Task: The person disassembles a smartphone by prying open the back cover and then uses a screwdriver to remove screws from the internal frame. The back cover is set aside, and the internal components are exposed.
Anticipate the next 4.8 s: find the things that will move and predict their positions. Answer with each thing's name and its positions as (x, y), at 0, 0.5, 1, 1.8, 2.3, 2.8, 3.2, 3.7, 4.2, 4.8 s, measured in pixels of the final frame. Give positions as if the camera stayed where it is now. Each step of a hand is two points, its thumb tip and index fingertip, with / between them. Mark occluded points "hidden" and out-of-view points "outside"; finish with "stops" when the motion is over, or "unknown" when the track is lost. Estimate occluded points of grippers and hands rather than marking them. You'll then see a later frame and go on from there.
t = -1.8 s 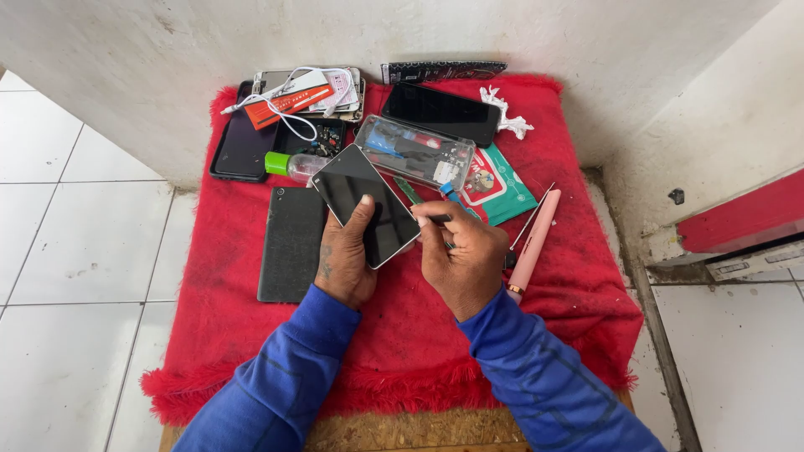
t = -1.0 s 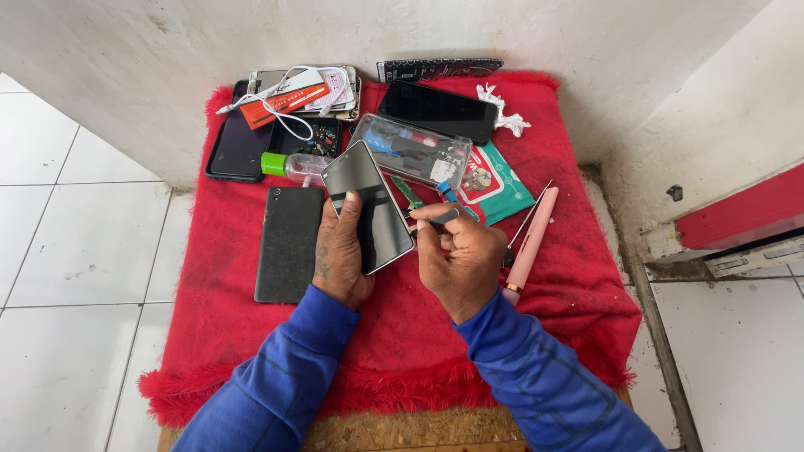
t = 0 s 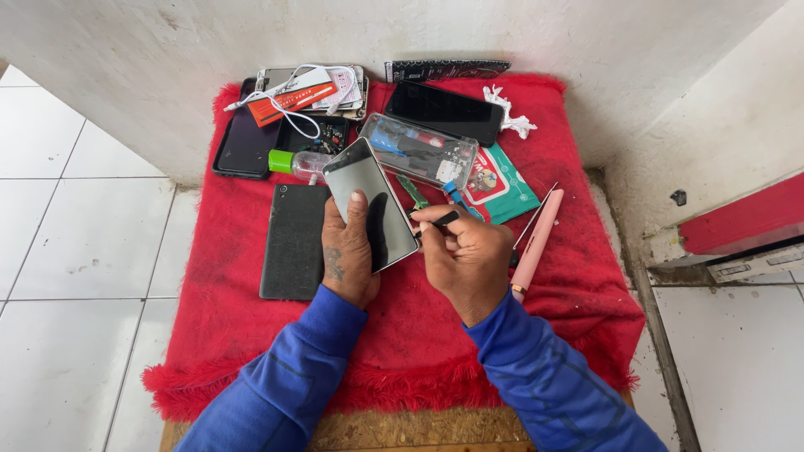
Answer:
smartphone with white frame: (371, 205) (365, 207) (370, 203) (363, 205) (360, 206) (356, 203) (363, 204) (404, 222) stops
flat metal pry tool: (437, 223) (429, 222) (445, 215) (414, 238) (415, 234) (437, 215) hidden hidden hidden hidden
left hand: (353, 187)/(357, 190) (345, 193)/(345, 192) (339, 188)/(355, 195) (396, 202)/(338, 187) (395, 198)/(335, 185) (392, 195)/(325, 180) (404, 202)/(325, 172) (444, 240)/(377, 180) (442, 241)/(376, 181) (437, 242)/(376, 176)
right hand: (431, 225)/(417, 218) (427, 226)/(411, 222) (432, 218)/(425, 206) (408, 235)/(393, 234) (412, 233)/(393, 224) (425, 219)/(418, 196) (413, 234)/(407, 206) (434, 212)/(431, 169) (440, 218)/(435, 168) (440, 215)/(434, 175)

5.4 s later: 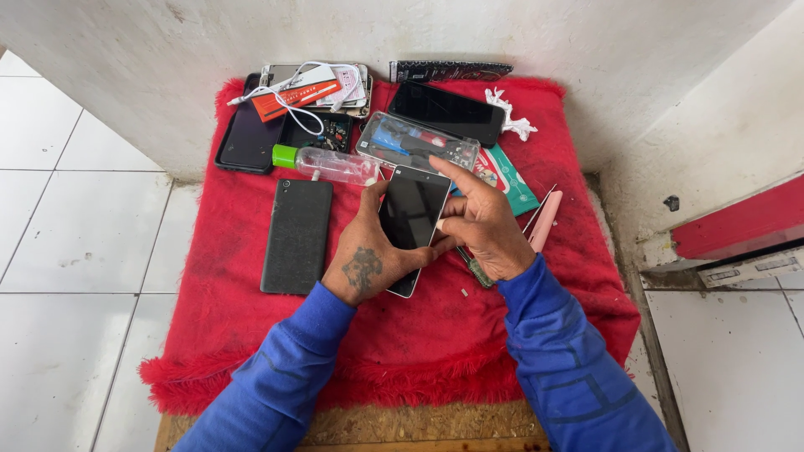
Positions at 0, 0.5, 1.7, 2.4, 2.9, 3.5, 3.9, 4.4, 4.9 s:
smartphone with white frame: (410, 226) (407, 226) (388, 212) (386, 207) (391, 195) (390, 197) (391, 195) (386, 191) (386, 188)
left hand: (441, 252)/(393, 181) (440, 248)/(395, 183) (398, 204)/(367, 176) (390, 197)/(368, 173) (434, 221)/(366, 154) (432, 229)/(378, 156) (432, 232)/(381, 160) (424, 218)/(376, 159) (420, 214)/(372, 160)
right hand: (442, 227)/(436, 161) (439, 230)/(443, 151) (416, 257)/(425, 167) (418, 265)/(418, 163) (426, 253)/(433, 159) (415, 264)/(418, 168) (411, 264)/(412, 160) (411, 256)/(409, 182) (407, 253)/(394, 192)

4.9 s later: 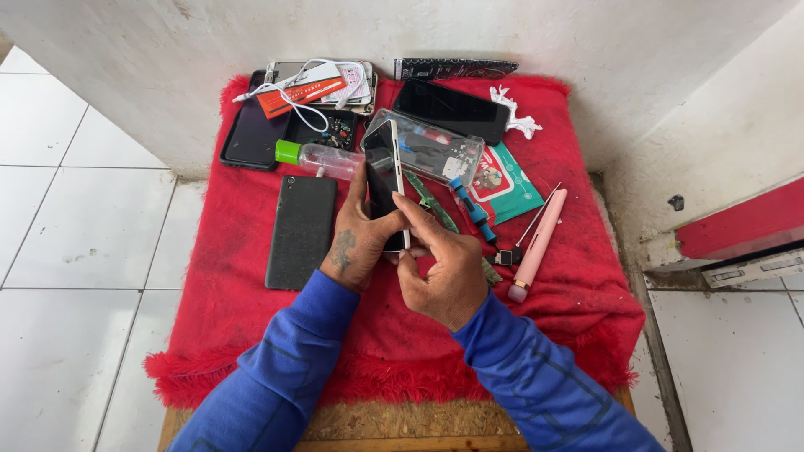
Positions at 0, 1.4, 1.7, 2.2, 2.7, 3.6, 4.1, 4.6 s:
left hand: (421, 212)/(374, 158) (431, 213)/(379, 157) (429, 214)/(384, 162) (431, 231)/(389, 161) (415, 219)/(380, 167) (413, 218)/(379, 170) (411, 217)/(382, 179) (418, 224)/(381, 163)
right hand: (408, 251)/(395, 190) (407, 249)/(410, 176) (408, 249)/(415, 173) (421, 249)/(428, 170) (410, 254)/(420, 172) (413, 246)/(409, 173) (415, 245)/(424, 161) (407, 254)/(420, 166)

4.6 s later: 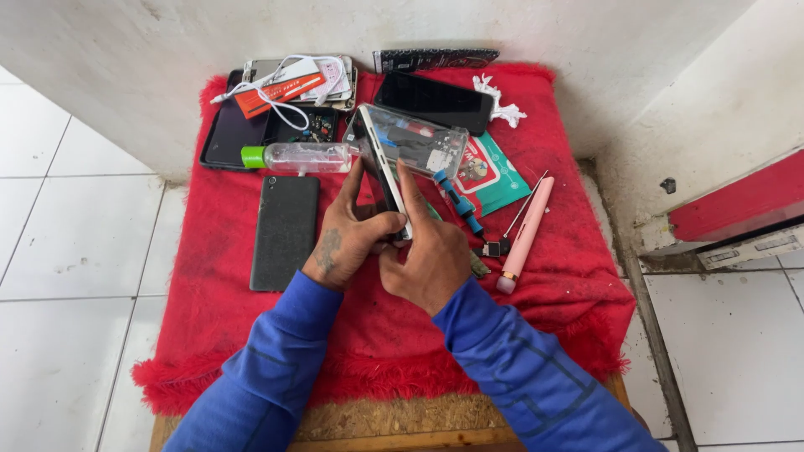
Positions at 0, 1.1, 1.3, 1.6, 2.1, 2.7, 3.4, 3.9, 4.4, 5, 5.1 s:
smartphone with white frame: (383, 173) (404, 194) (402, 197) (403, 205) (402, 209) (404, 212) (403, 215) (401, 216) (403, 219) stops
left hand: (403, 219)/(364, 159) (396, 249)/(378, 168) (395, 256)/(377, 176) (397, 262)/(388, 186) (392, 265)/(384, 189) (375, 260)/(387, 177) (367, 258)/(387, 177) (368, 261)/(386, 180) (369, 265)/(387, 186) (375, 270)/(394, 190) (372, 271)/(393, 192)
right hand: (393, 251)/(401, 161) (450, 187)/(442, 145) (448, 186)/(440, 148) (454, 187)/(441, 153) (466, 190)/(447, 163) (462, 197)/(439, 173) (464, 215)/(436, 176) (464, 213)/(438, 163) (463, 208)/(438, 160) (464, 200)/(436, 167) (464, 206)/(436, 170)

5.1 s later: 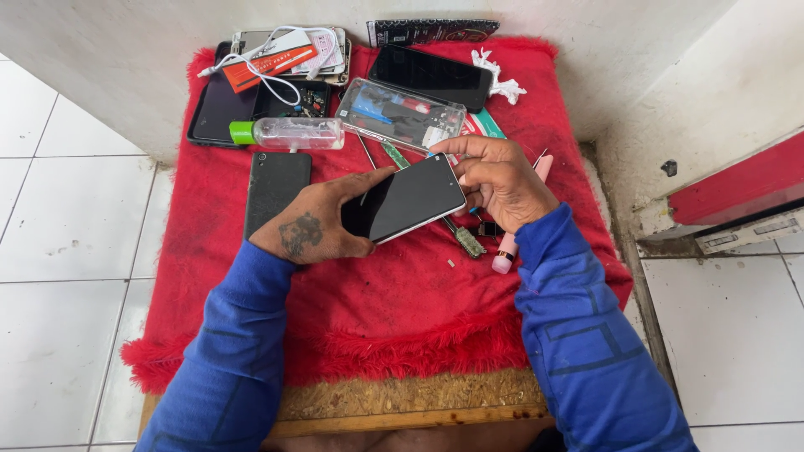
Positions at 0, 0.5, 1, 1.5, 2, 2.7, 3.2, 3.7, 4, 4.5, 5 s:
smartphone with white frame: (404, 201) (402, 203) (402, 204) (400, 212) (401, 215) (404, 214) (401, 221) stops
left hand: (370, 249)/(391, 169) (369, 251)/(390, 172) (368, 251)/(387, 174) (369, 250)/(388, 178) (368, 256)/(390, 183) (377, 256)/(396, 184) (407, 255)/(412, 185) (423, 260)/(424, 186) (425, 264)/(425, 189) stops
right hand: (464, 184)/(436, 148) (463, 186)/(437, 151) (465, 185)/(436, 151) (461, 196)/(430, 160) (462, 197)/(434, 169) (461, 188)/(436, 162) (462, 189)/(435, 160) (448, 192)/(424, 172) (450, 200)/(425, 170) (454, 196)/(430, 163) (448, 191)/(426, 179)

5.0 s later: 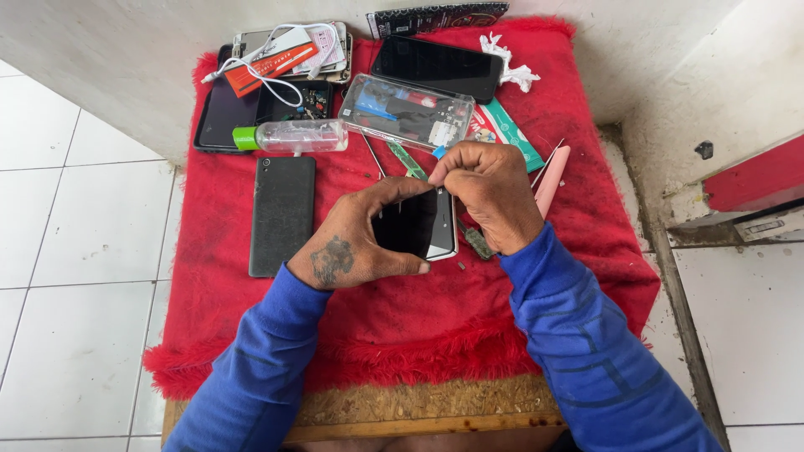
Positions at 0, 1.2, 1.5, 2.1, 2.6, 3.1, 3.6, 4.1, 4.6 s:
smartphone with white frame: (401, 226) (409, 230) (402, 234) (403, 230) (399, 215) (374, 191) (343, 176) (353, 177) (414, 183)
left hand: (434, 268)/(434, 187) (431, 271)/(438, 172) (436, 264)/(424, 160) (437, 250)/(412, 150) (431, 233)/(397, 143) (392, 174)/(324, 116) (318, 141)/(298, 130) (350, 151)/(301, 123) (391, 179)/(355, 129)
right hand: (453, 189)/(430, 176) (466, 185)/(444, 129) (457, 179)/(449, 128) (457, 186)/(442, 135) (460, 199)/(438, 113) (414, 209)/(401, 141) (379, 256)/(344, 170) (373, 245)/(345, 162) (453, 161)/(430, 155)

